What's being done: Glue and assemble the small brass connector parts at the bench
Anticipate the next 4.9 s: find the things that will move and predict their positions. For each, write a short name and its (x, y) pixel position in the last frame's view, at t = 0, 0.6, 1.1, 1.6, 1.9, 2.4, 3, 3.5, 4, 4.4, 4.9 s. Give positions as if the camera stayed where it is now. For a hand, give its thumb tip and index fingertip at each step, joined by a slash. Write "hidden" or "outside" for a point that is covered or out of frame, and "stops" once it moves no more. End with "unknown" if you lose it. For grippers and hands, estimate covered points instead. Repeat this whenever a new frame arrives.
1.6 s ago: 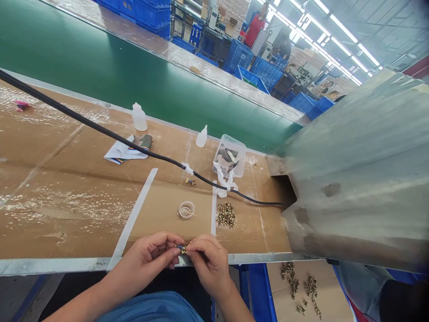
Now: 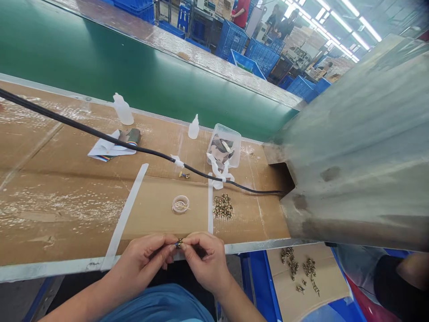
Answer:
right hand: (185, 246)/(180, 250) (185, 247)/(180, 251) (185, 247)/(181, 250) (185, 246)/(180, 250) (185, 246)/(180, 250) (185, 246)/(180, 250) (185, 245)/(181, 250) (184, 247)/(180, 250) (185, 247)/(181, 251) (185, 245)/(181, 248) (187, 248)/(184, 241)

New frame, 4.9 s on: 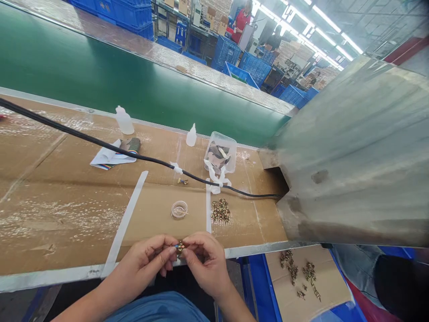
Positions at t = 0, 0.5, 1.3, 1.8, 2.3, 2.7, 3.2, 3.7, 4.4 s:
blue and brass connector assembly: (180, 248) (180, 248) (179, 273) (177, 283) (173, 271) (168, 266) (171, 262) (161, 198) (170, 180)
left hand: (176, 248)/(179, 255) (178, 248)/(177, 264) (172, 288)/(180, 281) (168, 305)/(175, 299) (163, 281)/(174, 279) (164, 276)/(172, 277) (166, 267)/(173, 279) (156, 201)/(161, 200) (167, 179)/(169, 179)
right hand: (186, 253)/(183, 245) (185, 251)/(182, 249) (185, 278)/(180, 274) (179, 294)/(176, 291) (176, 277)/(173, 272) (170, 270)/(170, 272) (173, 263)/(170, 268) (198, 235)/(194, 234) (198, 234)/(194, 235)

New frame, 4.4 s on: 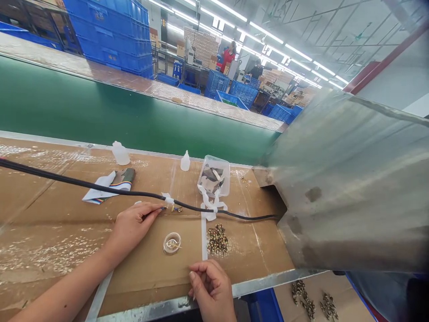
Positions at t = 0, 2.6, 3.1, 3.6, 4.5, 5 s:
small blue connector piece: hidden hidden hidden (197, 299) (155, 281) (155, 278)

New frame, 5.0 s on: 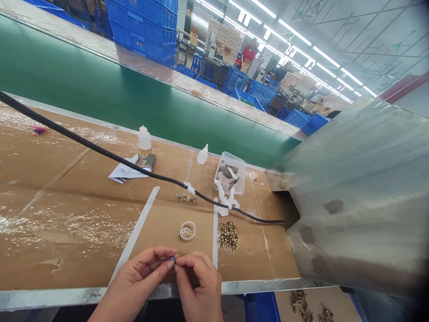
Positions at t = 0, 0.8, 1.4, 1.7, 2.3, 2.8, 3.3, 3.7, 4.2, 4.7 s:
small blue connector piece: (173, 259) (174, 260) (175, 260) (171, 257) (169, 254) (167, 252) (168, 249) (169, 249) (167, 245) (169, 246)
wooden toothpick: (190, 234) (190, 234) (190, 234) (190, 234) (190, 234) (191, 233) (190, 232) (191, 233) (192, 232) (183, 244)
left hand: (176, 263)/(176, 255) (174, 266)/(175, 254) (175, 263)/(176, 258) (172, 255)/(172, 257) (167, 252)/(169, 253) (166, 250)/(166, 249) (169, 249)/(168, 244) (169, 247)/(170, 244) (170, 244)/(171, 244) (170, 243)/(172, 243)
right hand: (180, 268)/(174, 266) (180, 265)/(175, 264) (180, 263)/(175, 266) (186, 260)/(185, 262) (195, 238)/(201, 227) (196, 236)/(192, 235) (194, 237)/(189, 235) (196, 237)/(190, 235) (198, 235)/(191, 236) (198, 245)/(193, 251)

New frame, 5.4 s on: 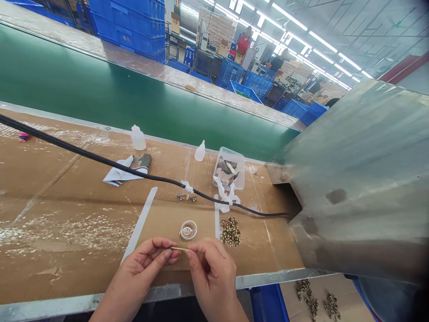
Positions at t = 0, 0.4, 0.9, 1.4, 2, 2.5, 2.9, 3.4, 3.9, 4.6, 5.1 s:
wooden toothpick: (182, 250) (195, 237) (192, 232) (186, 244) (184, 245) (184, 247) (194, 232) (185, 250) (175, 255) stops
right hand: (191, 252)/(185, 258) (203, 240)/(197, 242) (197, 234)/(193, 235) (203, 235)/(200, 244) (198, 238)/(195, 245) (201, 245)/(197, 252) (201, 234)/(197, 237) (200, 256)/(195, 259) (187, 266)/(181, 271) (189, 263)/(182, 270) (193, 262)/(186, 267)

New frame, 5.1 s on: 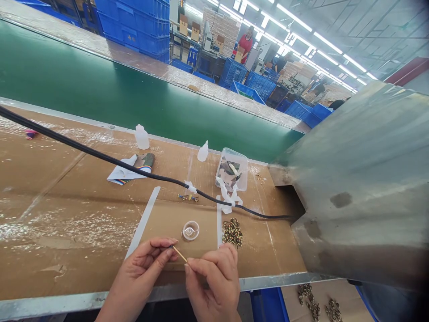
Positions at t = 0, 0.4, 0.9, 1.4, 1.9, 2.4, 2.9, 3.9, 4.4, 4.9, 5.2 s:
small blue connector piece: (172, 247) (172, 248) (172, 249) (174, 255) (175, 257) (175, 251) (175, 250) (177, 251) (175, 251) (177, 253) (177, 255)
wooden toothpick: (181, 256) (183, 252) (185, 251) (186, 249) (187, 251) (195, 232) (187, 250) (198, 232) stops
left hand: (172, 249)/(173, 244) (172, 250)/(173, 246) (172, 250)/(174, 246) (174, 253)/(178, 253) (175, 257)/(179, 258) (175, 252)/(177, 250) (175, 251)/(177, 249) stops
right hand: (196, 263)/(189, 267) (200, 256)/(194, 259) (202, 255)/(196, 259) (203, 244)/(199, 251) (204, 248)/(199, 253) (203, 232)/(200, 237) (206, 248)/(201, 255) (206, 234)/(203, 237) (208, 242)/(207, 237) (240, 247)/(236, 248) (236, 246)/(230, 243)

